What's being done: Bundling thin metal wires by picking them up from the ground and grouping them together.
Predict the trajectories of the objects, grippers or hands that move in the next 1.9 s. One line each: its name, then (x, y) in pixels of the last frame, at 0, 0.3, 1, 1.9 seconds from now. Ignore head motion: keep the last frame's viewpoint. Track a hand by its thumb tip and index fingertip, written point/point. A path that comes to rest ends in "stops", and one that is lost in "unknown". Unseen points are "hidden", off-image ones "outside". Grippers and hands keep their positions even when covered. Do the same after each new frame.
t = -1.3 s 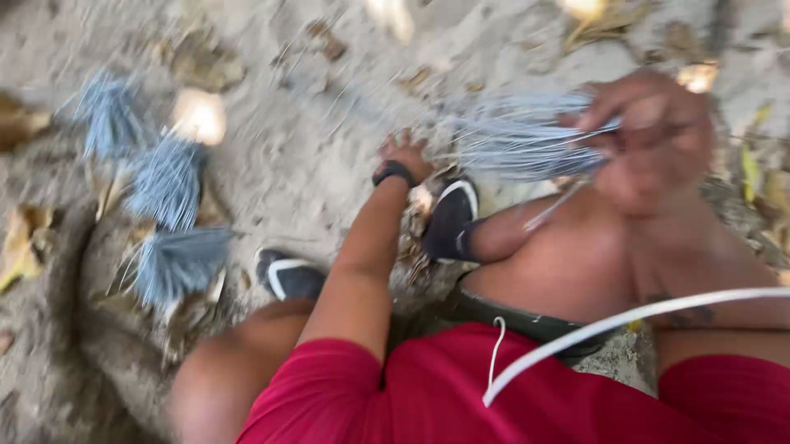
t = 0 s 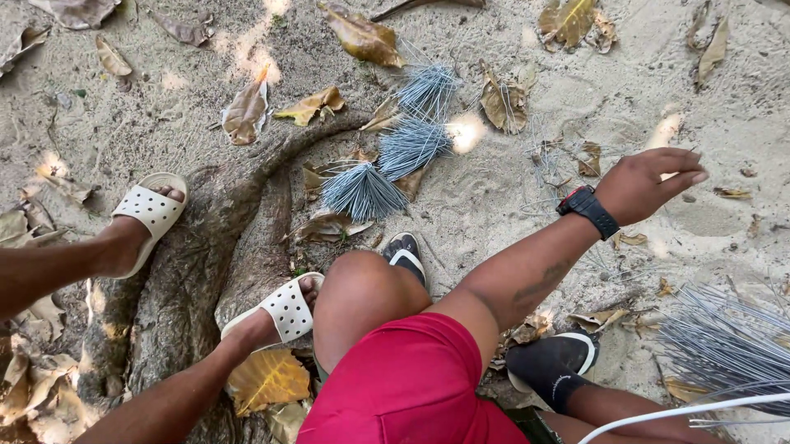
bunch of thin blue-gray wires on a wire loop: hidden (745, 365) (773, 348) outside
single thin metal wire: hidden (753, 205) (771, 244) hidden
left hand: (700, 178)/(701, 169) (732, 170)/(756, 159) (744, 277)/outside (628, 209)/(629, 199)

